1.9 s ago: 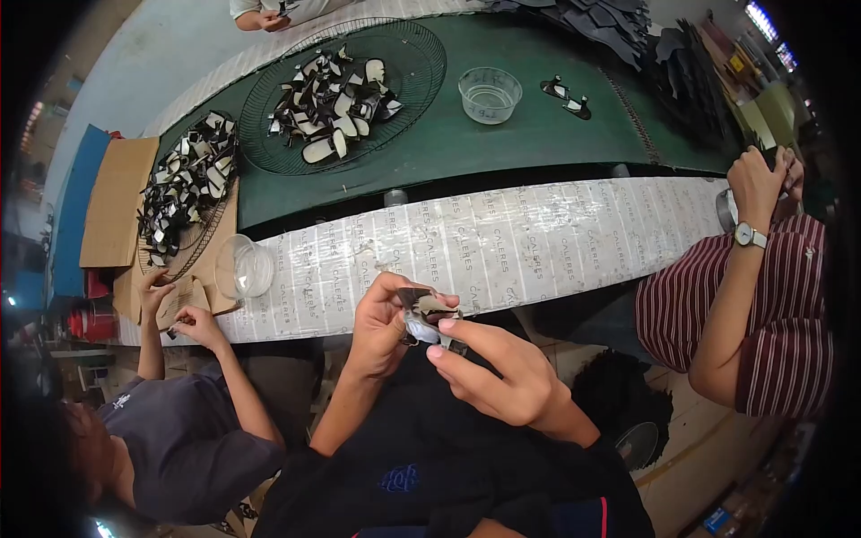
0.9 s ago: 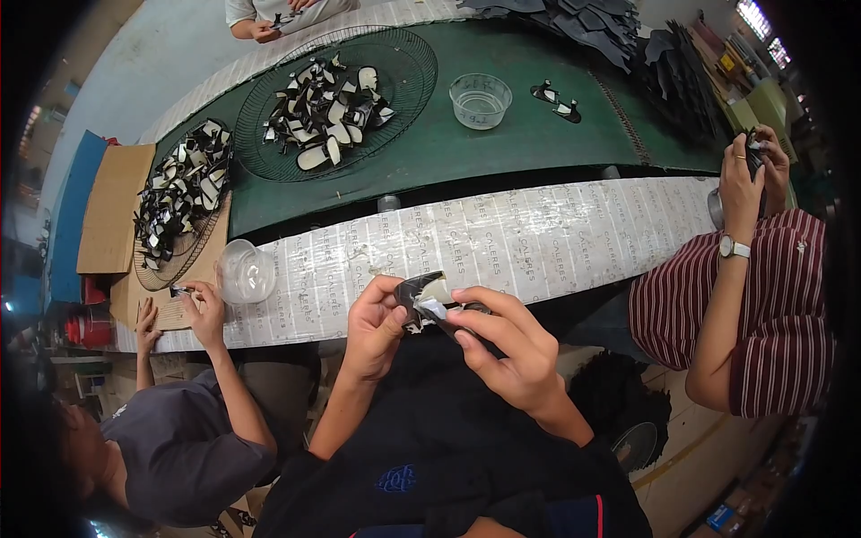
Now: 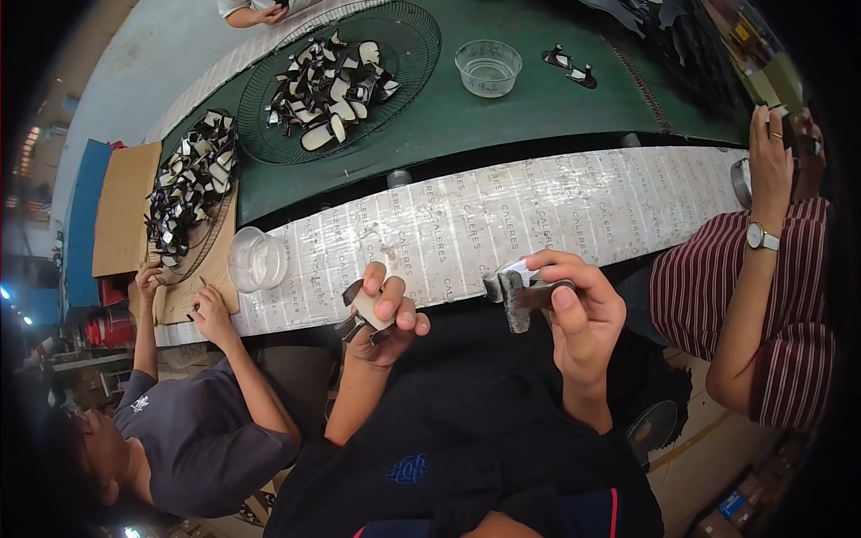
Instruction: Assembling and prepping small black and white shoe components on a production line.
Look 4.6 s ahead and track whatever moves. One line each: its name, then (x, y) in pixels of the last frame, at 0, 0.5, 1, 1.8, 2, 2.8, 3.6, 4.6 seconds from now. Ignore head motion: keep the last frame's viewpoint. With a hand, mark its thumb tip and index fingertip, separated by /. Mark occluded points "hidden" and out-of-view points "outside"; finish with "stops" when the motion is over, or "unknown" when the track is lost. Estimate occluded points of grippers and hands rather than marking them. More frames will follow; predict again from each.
black and white shoe heel piece: (366, 312) (436, 279) (444, 278) (439, 276) (441, 273) (441, 277) (452, 273) (438, 262)
metal clip with white pad: (522, 295) (495, 288) (476, 286) (501, 272) (492, 279) (481, 278) (514, 262) (481, 277)
left hand: (362, 311)/(369, 288) (418, 293)/(415, 280) (432, 296)/(426, 279) (416, 286)/(417, 278) (423, 284)/(420, 276) (434, 291)/(428, 278) (434, 287)/(430, 278) (423, 267)/(421, 272)
right hand: (553, 292)/(541, 272) (509, 307)/(510, 283) (487, 312)/(480, 290) (518, 283)/(523, 257) (505, 290)/(508, 264) (483, 299)/(487, 274) (501, 280)/(507, 255) (484, 292)/(490, 263)

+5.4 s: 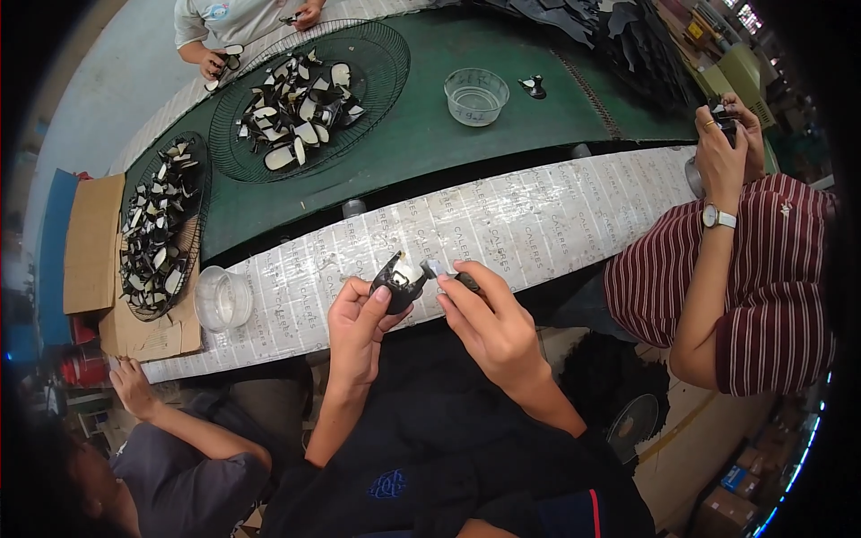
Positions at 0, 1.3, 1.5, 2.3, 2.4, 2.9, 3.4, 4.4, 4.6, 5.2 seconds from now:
metal clip with white pad: (449, 277) (453, 244) stops
right hand: (450, 298)/(451, 279) (469, 240)/(462, 231) stops

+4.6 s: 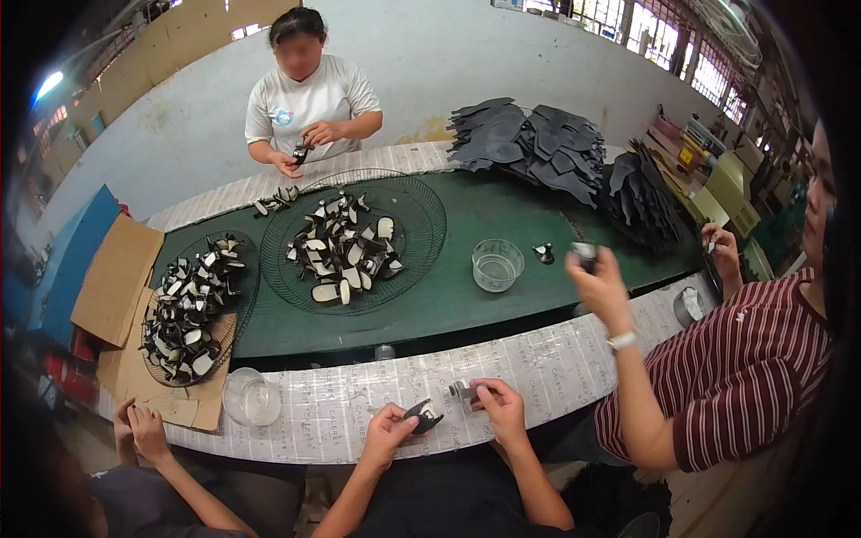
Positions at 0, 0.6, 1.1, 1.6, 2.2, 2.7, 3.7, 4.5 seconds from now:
black and white shoe heel piece: (422, 417) (421, 419) (423, 416) (429, 393) (438, 418) (443, 415) (441, 413) (446, 423)
metal clip with white pad: (464, 394) (464, 396) (465, 394) (505, 401) (480, 435) (489, 420) (506, 404) (479, 431)
left hand: (413, 419)/(409, 420) (414, 421)/(408, 421) (412, 417)/(407, 419) (409, 399)/(408, 398) (430, 424)/(422, 422) (433, 420)/(426, 419) (430, 415)/(425, 416) (434, 427)/(425, 427)
right hand: (481, 390)/(475, 383) (480, 391)/(474, 384) (482, 389)/(475, 383) (520, 408)/(526, 387) (480, 449)/(492, 431) (489, 438)/(496, 426) (512, 412)/(518, 398) (482, 426)/(480, 416)

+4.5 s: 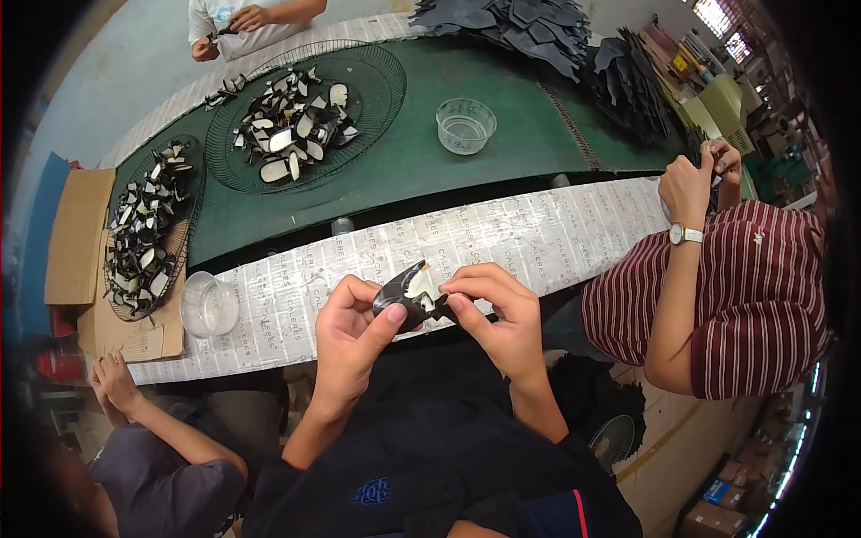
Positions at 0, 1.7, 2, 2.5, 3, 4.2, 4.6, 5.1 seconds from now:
black and white shoe heel piece: (408, 297) hidden (425, 291) (415, 285) (407, 287) (412, 280) stops
metal clip with white pad: (449, 307) (463, 302) (463, 309) (521, 270) (454, 295) (462, 288) (465, 282) (467, 278)
right hand: (453, 301)/(450, 287) (463, 280)/(454, 283) (465, 290)/(456, 296) (533, 274)/(534, 250) (455, 309)/(462, 281) (469, 297)/(477, 268) (462, 296)/(470, 272) (464, 294)/(466, 273)

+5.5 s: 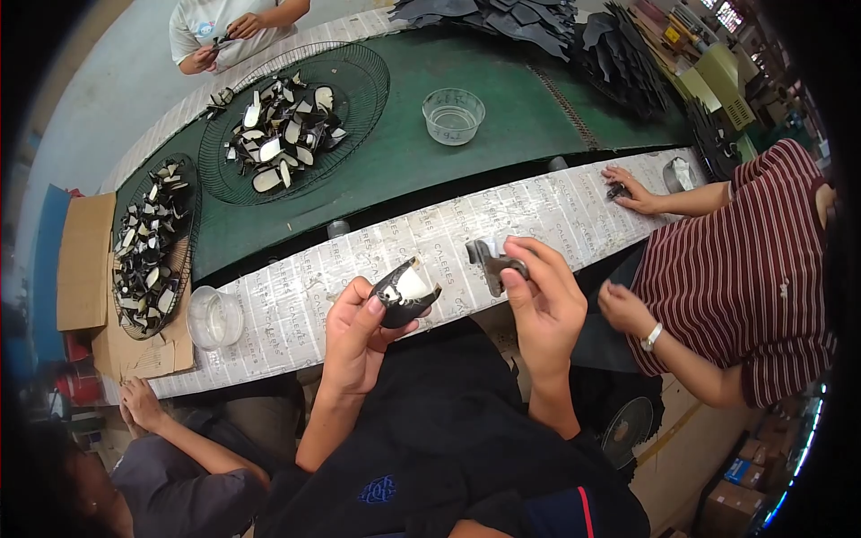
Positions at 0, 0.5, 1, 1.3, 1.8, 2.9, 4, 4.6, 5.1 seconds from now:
black and white shoe heel piece: (406, 293) (418, 299) (425, 298) (417, 302) (402, 313) hidden hidden hidden hidden
metal clip with white pad: (494, 266) (469, 292) (475, 284) (488, 258) (458, 243) (459, 246) (417, 257) hidden hidden
left hand: (377, 296)/(378, 301) (407, 317)/(396, 305) (416, 315)/(405, 304) (396, 311)/(392, 302) (398, 317)/(398, 307) (295, 248)/(295, 238) (285, 319)/(292, 313) (111, 261)/(112, 262) (115, 256)/(120, 245)
right hand: (503, 273)/(512, 248) (487, 307)/(482, 283) (467, 303)/(464, 280) (496, 269)/(497, 247) (480, 236)/(470, 231) (475, 239)/(465, 233) (428, 249)/(423, 229) (173, 196)/(180, 203) (151, 225)/(163, 226)

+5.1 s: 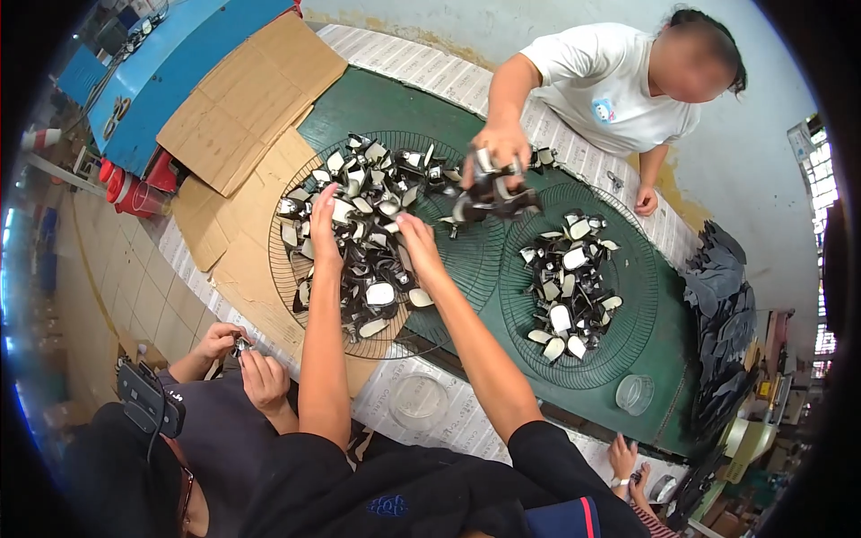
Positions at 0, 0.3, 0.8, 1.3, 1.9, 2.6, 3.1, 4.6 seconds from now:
bunch of black and white shoe heel pieces: (363, 226) (378, 229) (377, 223) (379, 219) (472, 230) (676, 383) (651, 361) (646, 367)
left hand: (328, 200)/(339, 185) (333, 210)/(347, 190) (362, 209)/(344, 198) (368, 204)/(366, 194) (464, 225)/(460, 208) (689, 373)/(691, 367) (653, 355)/(656, 339) (404, 286)/(403, 262)
right hand: (401, 220)/(402, 216) (403, 216)/(391, 221) (403, 219)/(396, 224) (412, 211)/(393, 209) (515, 223)/(478, 205) (692, 391)/(688, 376) (672, 361)/(666, 356) (597, 446)/(600, 439)

